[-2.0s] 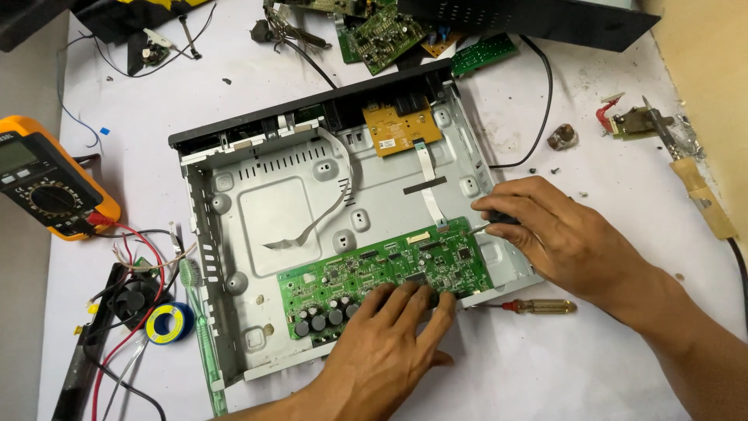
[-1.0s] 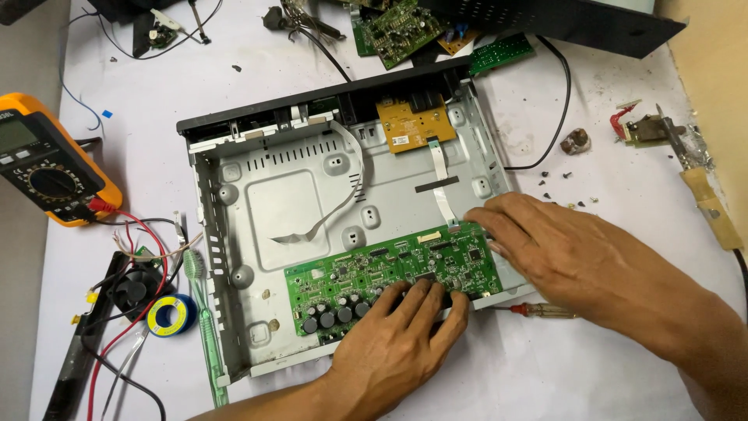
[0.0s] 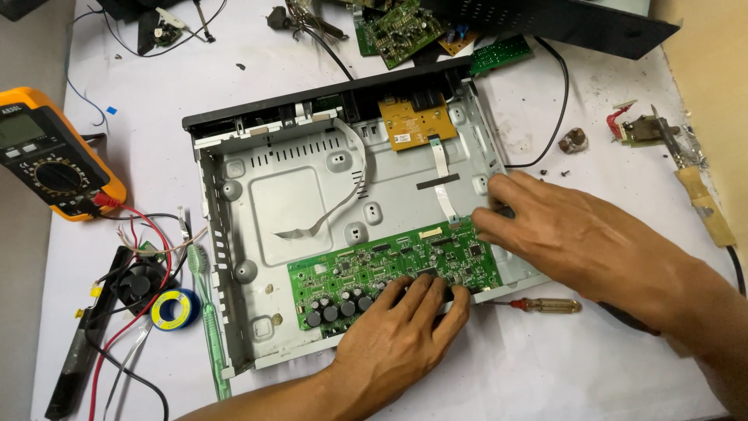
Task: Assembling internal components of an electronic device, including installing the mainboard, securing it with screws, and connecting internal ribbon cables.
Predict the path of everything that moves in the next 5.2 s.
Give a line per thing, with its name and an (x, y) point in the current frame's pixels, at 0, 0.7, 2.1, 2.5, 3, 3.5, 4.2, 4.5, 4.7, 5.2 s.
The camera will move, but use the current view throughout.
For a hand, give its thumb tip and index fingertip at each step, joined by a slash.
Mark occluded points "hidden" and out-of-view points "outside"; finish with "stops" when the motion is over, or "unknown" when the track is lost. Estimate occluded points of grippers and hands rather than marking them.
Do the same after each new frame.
black-handled screwdriver: (500, 209) (508, 220) (487, 222) (494, 212) (495, 225) (566, 204) (654, 204) (669, 251) (654, 281) (642, 282)
left hand: (440, 305)/(462, 287) (435, 300)/(452, 286) (439, 299)/(453, 286) (437, 298)/(452, 287) (460, 304)/(447, 277) (472, 225)/(466, 234) (534, 188)/(540, 199) (524, 187)/(541, 201) (549, 183)/(559, 189) (372, 228)/(379, 211)
right hand: (525, 231)/(497, 231) (536, 241)/(495, 239) (484, 236)/(498, 221) (561, 231)/(490, 237) (489, 239)/(509, 228) (571, 214)/(560, 195) (652, 206)/(646, 202) (646, 218)/(634, 216) (627, 224)/(618, 223) (614, 221)/(618, 225)

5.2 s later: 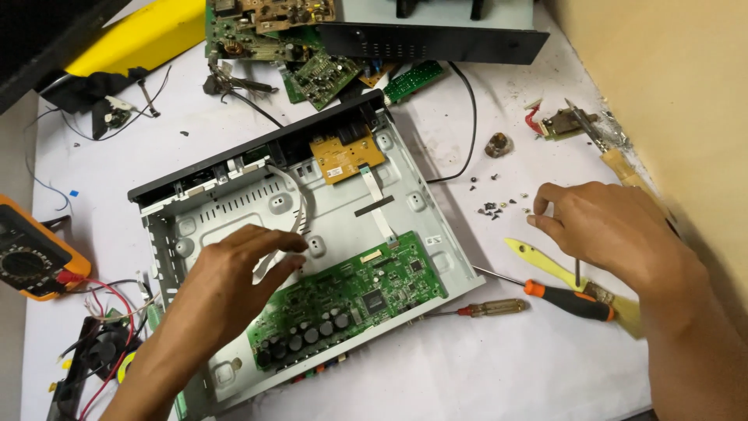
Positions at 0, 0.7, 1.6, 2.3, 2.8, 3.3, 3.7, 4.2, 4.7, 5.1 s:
black-handled screwdriver: (577, 269) (597, 248) hidden hidden hidden (422, 232) (422, 231) (415, 235) (416, 234) (419, 246)
left hand: (301, 263)/(308, 245) (214, 258)/(219, 243) (246, 304)/(247, 281) (247, 299)/(251, 283) stops
right hand: (540, 215)/(549, 217) (548, 217)/(553, 211) (420, 242)/(418, 242) (418, 245)/(421, 244) (420, 242)/(426, 246) (408, 255)/(437, 240) (403, 243)/(411, 229) (397, 239)/(402, 230) (399, 235)/(404, 227) (416, 259)/(403, 233)

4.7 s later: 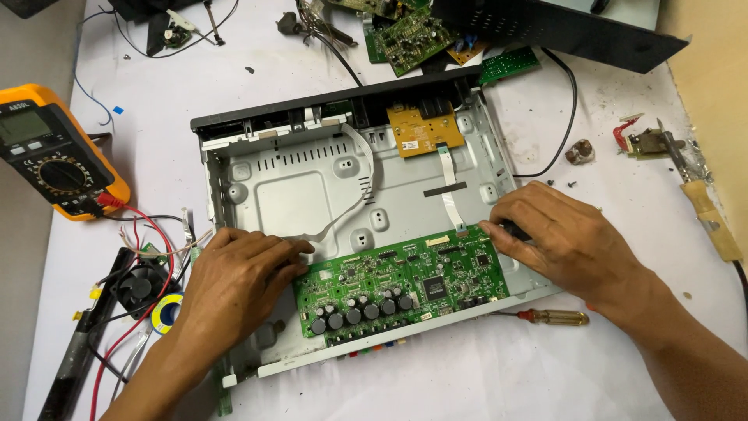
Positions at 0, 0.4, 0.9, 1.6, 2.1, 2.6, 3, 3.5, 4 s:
black-handled screwdriver: (508, 229) (500, 242) (508, 237) (498, 240) (513, 230) (507, 242) (509, 233) stops
right hand: (487, 227)/(496, 219) (493, 255)/(486, 226) (492, 252)/(499, 220) (513, 254)/(496, 232) (490, 250)/(526, 233) (504, 258)/(507, 247) (488, 248)/(521, 228) (512, 258)/(513, 240) (500, 257)/(510, 233)

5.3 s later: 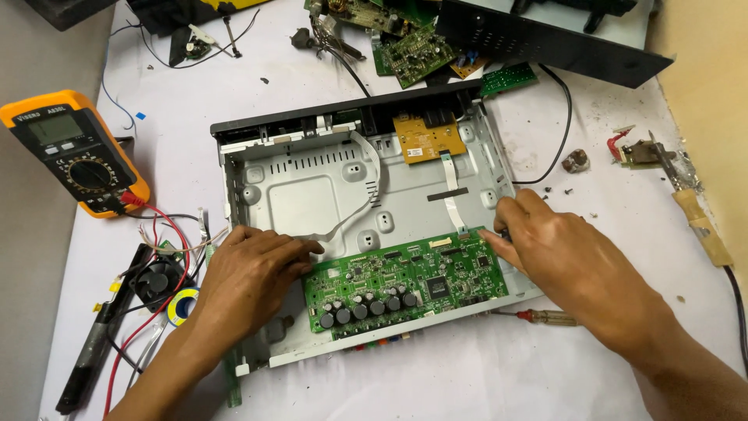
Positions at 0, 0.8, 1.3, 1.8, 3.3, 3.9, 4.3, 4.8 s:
black-handled screwdriver: (504, 233) (653, 217) (634, 221) (645, 221) (629, 279) hidden hidden hidden
small silver screw: hidden (590, 230) (590, 230) (590, 230) (576, 225) hidden hidden hidden
left hand: (308, 262)/(318, 250) (305, 260)/(317, 254) (306, 261)/(316, 253) (304, 261)/(316, 256) (258, 237)/(270, 212) (255, 240)/(270, 216) (254, 233)/(268, 210) (254, 233)/(269, 212)
right hand: (489, 243)/(510, 235) (643, 215)/(640, 212) (628, 222)/(625, 211) (636, 220)/(638, 212) (579, 225)/(577, 219) (358, 235)/(377, 249) (309, 256)/(331, 268) (304, 262)/(322, 285)

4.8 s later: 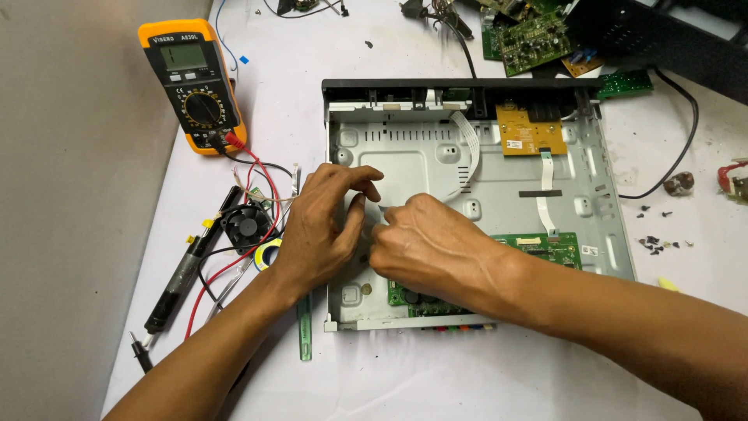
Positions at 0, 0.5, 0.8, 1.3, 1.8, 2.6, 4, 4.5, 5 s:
black-handled screwdriver: hidden hidden hidden (447, 222) (431, 229) (421, 240) hidden hidden hidden
left hand: (358, 197)/(381, 179) (357, 198)/(380, 180) (362, 202)/(384, 194) (397, 251)/(396, 242) (398, 249)/(401, 243) (398, 252)/(397, 240) (360, 245)/(374, 236) (381, 248)/(376, 243) (372, 249)/(380, 242)
right hand: (394, 235)/(412, 262) (402, 246)/(419, 270) (417, 231)/(425, 233) (431, 244)/(439, 215) (417, 241)/(423, 229) (414, 253)/(411, 239) (423, 239)/(396, 247) (385, 251)/(398, 224) (377, 246)/(415, 231)

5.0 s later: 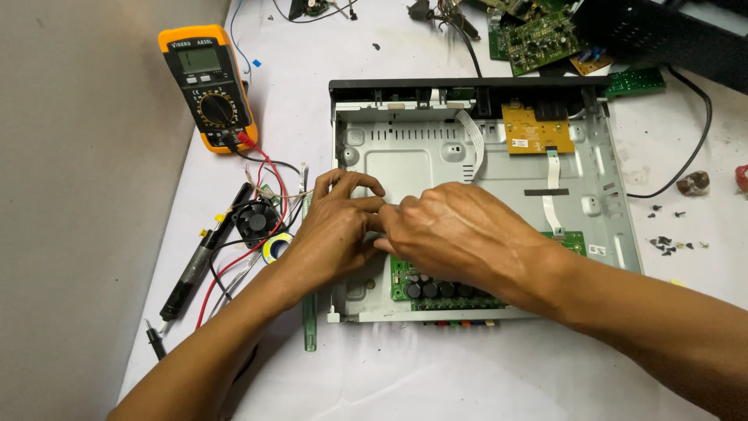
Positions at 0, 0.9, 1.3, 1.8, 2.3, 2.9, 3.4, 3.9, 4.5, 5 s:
long white ribbon cable: (477, 166) (477, 166) (477, 166) (477, 166) (477, 166) (477, 166) (477, 166) (477, 166) (508, 177) (565, 173)
left hand: (376, 245)/(384, 239) (375, 239)/(390, 228) (392, 244)/(387, 231) (369, 241)/(380, 234) (369, 242)/(388, 228) (383, 243)/(384, 238) (388, 243)/(391, 237) (396, 247)/(402, 245) (401, 212)/(410, 190) (497, 250)/(509, 202)
right hand: (380, 241)/(417, 227) (419, 227)/(410, 237) (430, 221)/(405, 229) (421, 228)/(413, 243) (415, 222)/(408, 241) (405, 243)/(441, 251) (406, 254)/(446, 258) (509, 391)/(498, 377) (510, 388)/(495, 366) (506, 394)/(491, 364)

